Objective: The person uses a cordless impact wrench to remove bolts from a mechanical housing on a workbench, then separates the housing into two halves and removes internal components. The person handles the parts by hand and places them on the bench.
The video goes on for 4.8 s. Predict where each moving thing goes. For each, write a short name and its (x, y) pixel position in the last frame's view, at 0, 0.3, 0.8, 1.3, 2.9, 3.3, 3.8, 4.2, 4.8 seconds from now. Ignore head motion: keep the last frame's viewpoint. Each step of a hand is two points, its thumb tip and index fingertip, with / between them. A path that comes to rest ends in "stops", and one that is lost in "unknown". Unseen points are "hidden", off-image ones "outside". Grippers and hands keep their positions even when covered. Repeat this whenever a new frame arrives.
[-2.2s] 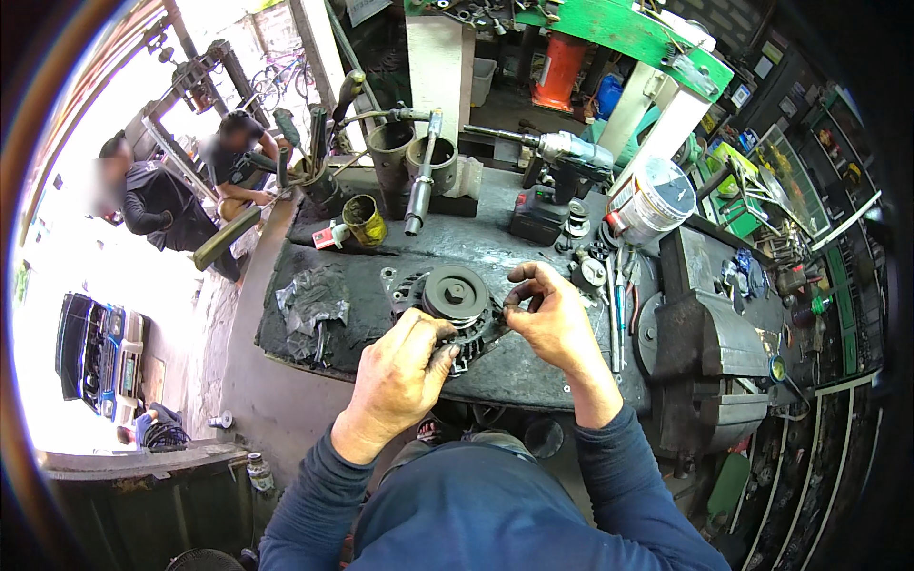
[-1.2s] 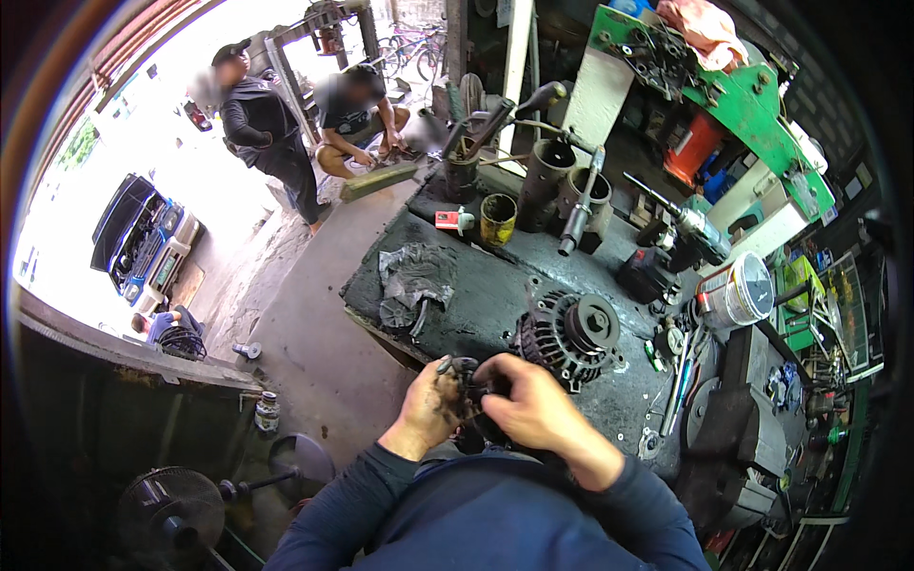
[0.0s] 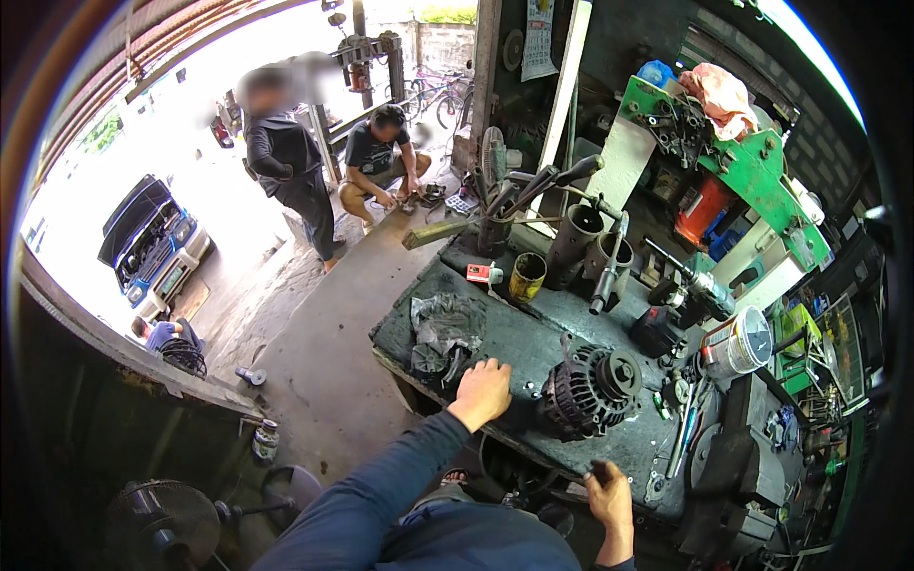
alternator front half with pulley and rotor: (600, 385) (600, 385) (595, 386) (602, 387) (799, 375) (824, 372) (788, 386) (789, 386) (784, 375)
alternator rear housing with stator: (567, 400) (567, 400) (552, 410) (564, 413) (760, 410) (799, 397) (764, 403) stops
left hand: (503, 391)/(502, 375) (538, 435)/(517, 365) (561, 438)/(542, 356) (561, 433)/(577, 357) (746, 422)/(761, 352) (804, 407)/(814, 348) (769, 417)/(772, 364) (766, 416)/(772, 361) (762, 409)/(761, 358)
right hand: (587, 475)/(594, 463) (599, 451)/(626, 415) (574, 457)/(602, 398) (564, 461)/(591, 412) (759, 442)/(792, 374) (801, 414)/(818, 370) (758, 422)/(773, 393) (758, 427)/(770, 399) (759, 418)/(768, 395)

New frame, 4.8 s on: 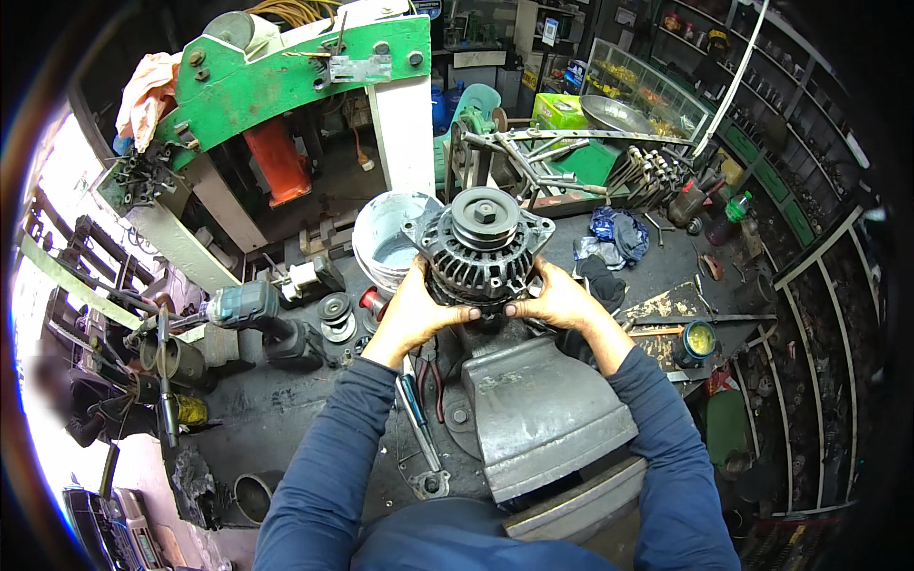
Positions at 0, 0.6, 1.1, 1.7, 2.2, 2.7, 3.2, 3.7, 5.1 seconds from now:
alternator front half with pulley and rotor: (481, 240) (481, 241) (478, 245) (477, 221) (279, 377) (211, 492) (207, 516) (234, 479) (250, 500)
left hand: (481, 318)/(440, 244) (337, 476)/(312, 438) (300, 528)/(273, 500) (306, 513)/(281, 480) (201, 473)/(238, 425) (170, 504)/(183, 500) (172, 499)/(177, 501) (230, 503)/(212, 483) (283, 560)/(269, 551)
right hand: (505, 317)/(518, 258) (503, 242)/(529, 181) (458, 227)/(481, 181) (461, 207)/(481, 153) (241, 385)/(245, 284) (201, 533)/(179, 489) (224, 558)/(184, 514) (265, 528)/(250, 478) (311, 495)/(314, 477)

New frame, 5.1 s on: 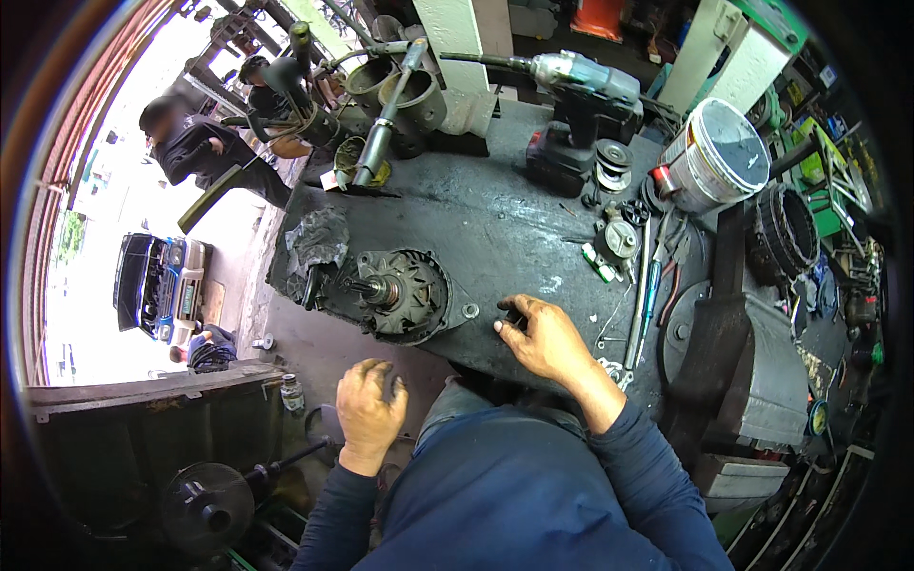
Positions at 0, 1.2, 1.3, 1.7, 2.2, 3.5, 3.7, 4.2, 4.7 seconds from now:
alternator front half with pulley and rotor: (403, 295) (403, 289) (409, 290) (420, 289) (436, 259) (415, 285) stops
left hand: (395, 382)/(387, 365) (350, 247)/(363, 255) (359, 239)/(372, 250) (380, 237)/(391, 260) (389, 228)/(402, 238) (281, 330)/(270, 306) (466, 381)/(443, 299) (752, 190)/(736, 189) (765, 217)/(722, 183)
right hand: (499, 324)/(507, 306) (469, 284)/(463, 326) (471, 282)/(468, 322) (479, 279)/(478, 317) (491, 251)/(501, 290) (584, 401)/(599, 394) (737, 438)/(756, 437) (748, 481)/(776, 456) (751, 482)/(774, 459)

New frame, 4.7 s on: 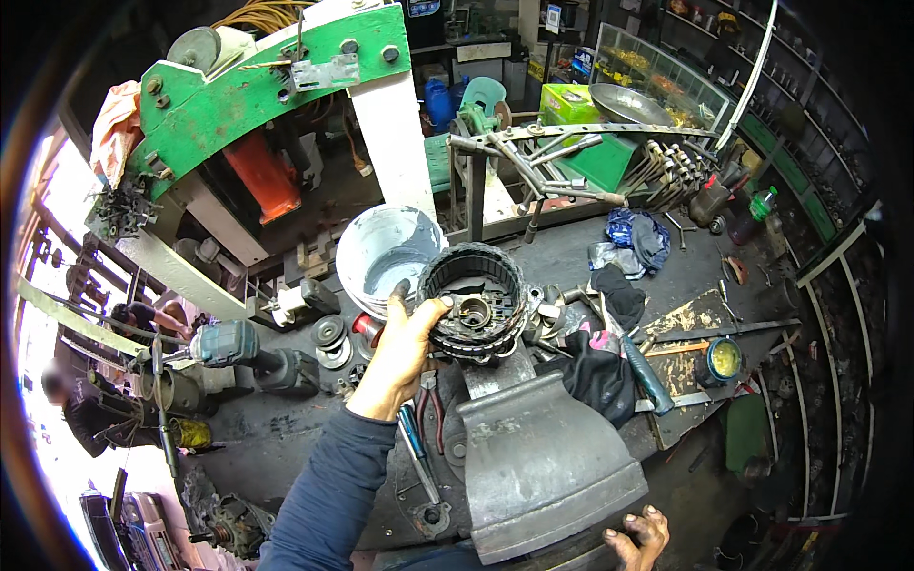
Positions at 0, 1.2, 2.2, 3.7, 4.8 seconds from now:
alternator rear housing with stator: (473, 301) (327, 480) (352, 524) stops
left hand: (448, 304)/(415, 289) (317, 508)/(284, 461) (331, 531)/(318, 501) (330, 548)/(314, 514) (320, 505)/(313, 491)
right hand: outside/(611, 528) (596, 557)/(638, 506) (653, 524)/(677, 485) (655, 518)/(674, 482) (644, 509)/(665, 480)

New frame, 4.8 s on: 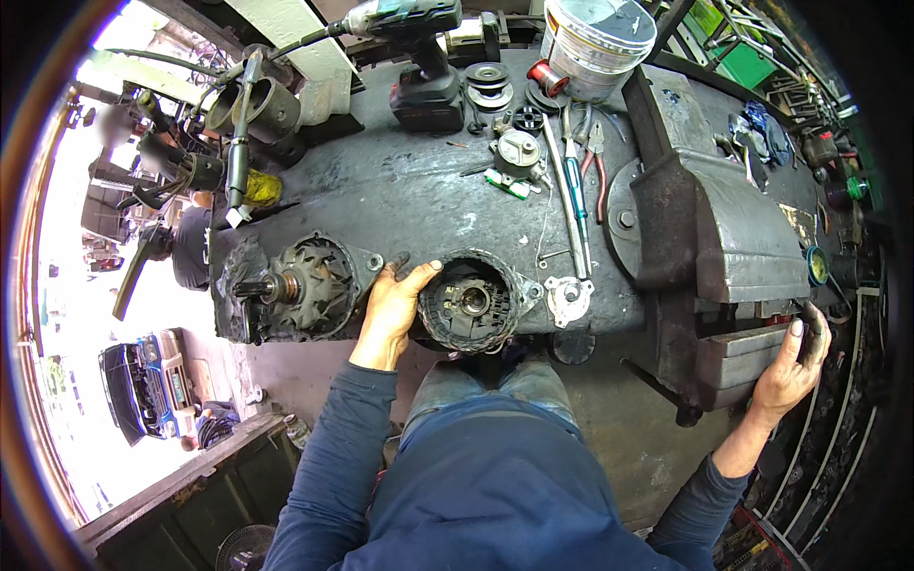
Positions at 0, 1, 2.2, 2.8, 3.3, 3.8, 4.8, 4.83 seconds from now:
dark sandpaper sheet: (756, 163) (756, 163) (756, 163) (756, 163) (756, 163) (756, 163) (762, 133) (768, 125)
left hand: (435, 262)/(410, 258) (402, 316)/(399, 300) (381, 402)/(366, 392) (364, 454)/(361, 454) (361, 418)/(361, 419) (372, 387)/(370, 385) (451, 505)/(446, 509) (446, 501)/(442, 503)
right hand: (799, 321)/(809, 304) (546, 394)/(552, 360) (555, 404)/(567, 380) (520, 258)/(529, 236) (614, 523)/(626, 459) (804, 239)/(801, 232) (778, 119)/(778, 123) (788, 115)/(786, 117)

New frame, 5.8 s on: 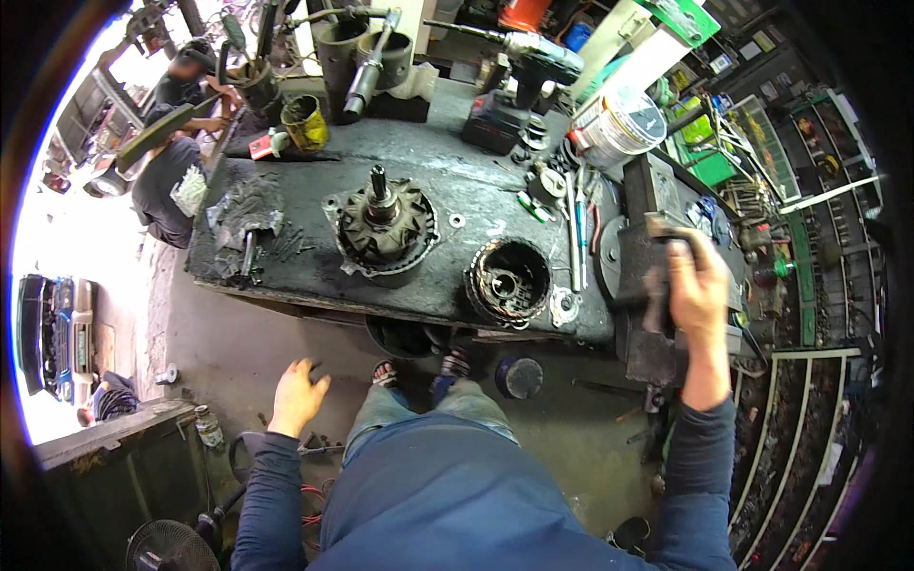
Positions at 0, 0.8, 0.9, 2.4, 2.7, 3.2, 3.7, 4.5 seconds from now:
dark sandpaper sheet: (660, 250) (506, 285) (505, 283) (544, 324) (554, 294) (533, 279) (533, 220) (563, 325)
left hand: (329, 381)/(317, 365) (486, 332)/(489, 310) (486, 330)/(488, 310) (492, 322)/(493, 308) (488, 324)/(492, 309) (487, 322)/(494, 303) (474, 306)/(478, 290) (538, 274)/(508, 270)
right hand: (673, 246)/(672, 235) (499, 265)/(494, 257) (502, 262)/(498, 256) (541, 286)/(553, 293) (554, 264)/(558, 262) (524, 246)/(531, 242) (550, 188)/(550, 188) (568, 306)/(567, 299)

